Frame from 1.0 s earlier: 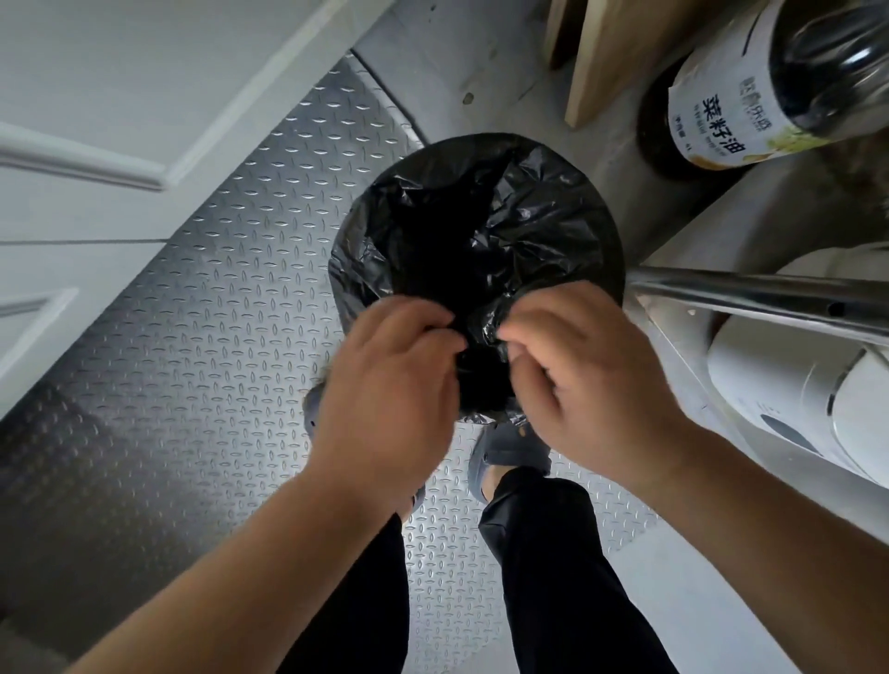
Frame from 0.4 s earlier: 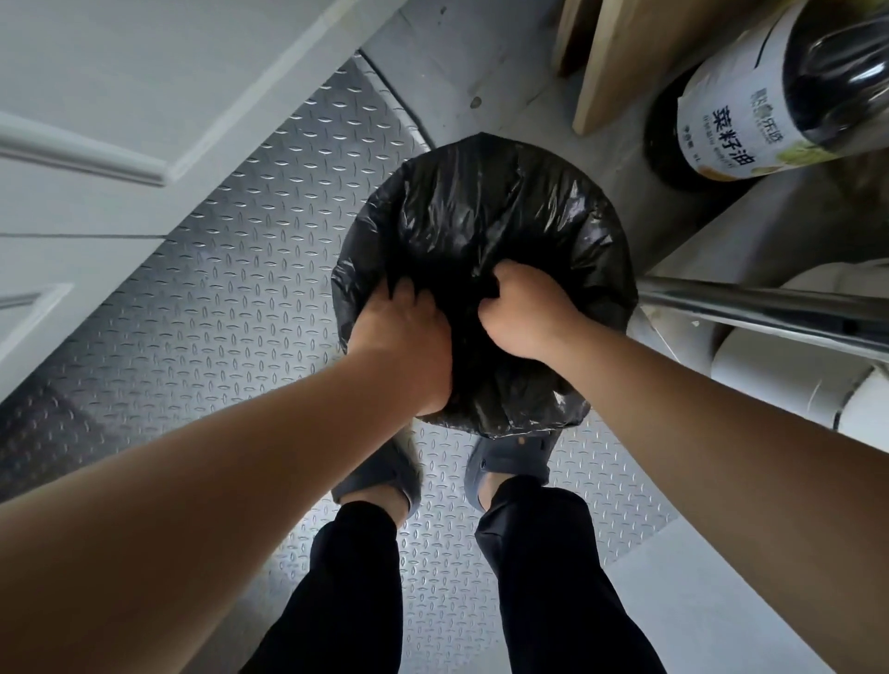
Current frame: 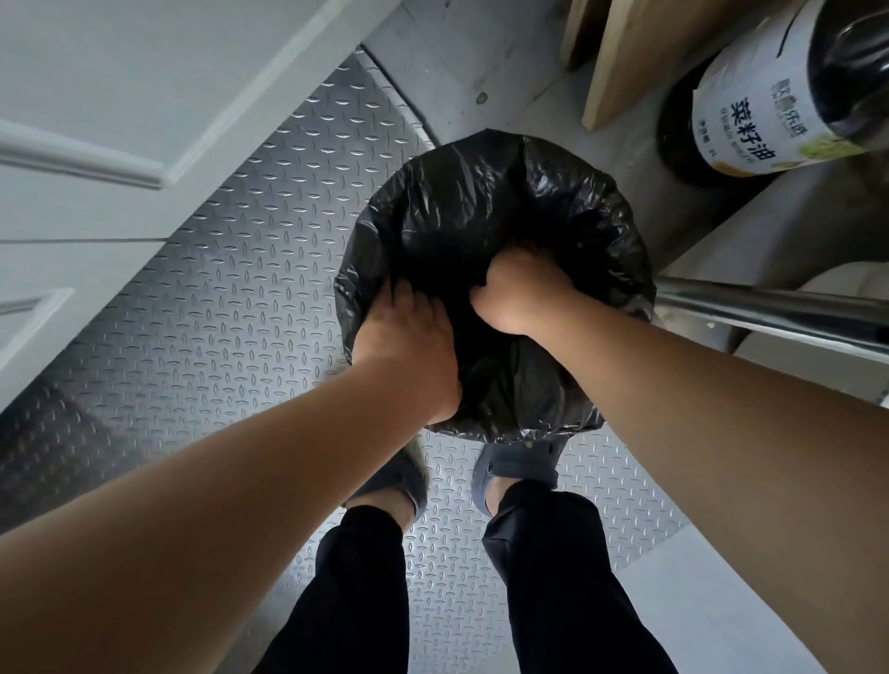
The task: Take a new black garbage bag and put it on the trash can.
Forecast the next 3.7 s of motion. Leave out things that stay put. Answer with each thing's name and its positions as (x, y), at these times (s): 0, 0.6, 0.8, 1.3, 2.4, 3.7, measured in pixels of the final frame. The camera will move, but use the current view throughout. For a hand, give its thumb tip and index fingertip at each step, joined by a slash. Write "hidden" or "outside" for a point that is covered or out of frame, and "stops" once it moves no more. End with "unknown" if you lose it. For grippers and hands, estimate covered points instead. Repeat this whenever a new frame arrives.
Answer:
left hand: (454, 369)/(433, 285) (476, 273)/(490, 266) (467, 249)/(466, 245) (427, 364)/(421, 343) (324, 344)/(398, 343) (430, 405)/(435, 399)
right hand: (471, 288)/(496, 262) (505, 354)/(487, 329) (519, 363)/(505, 341) (498, 329)/(489, 318) (652, 308)/(590, 320) (587, 352)/(573, 335)

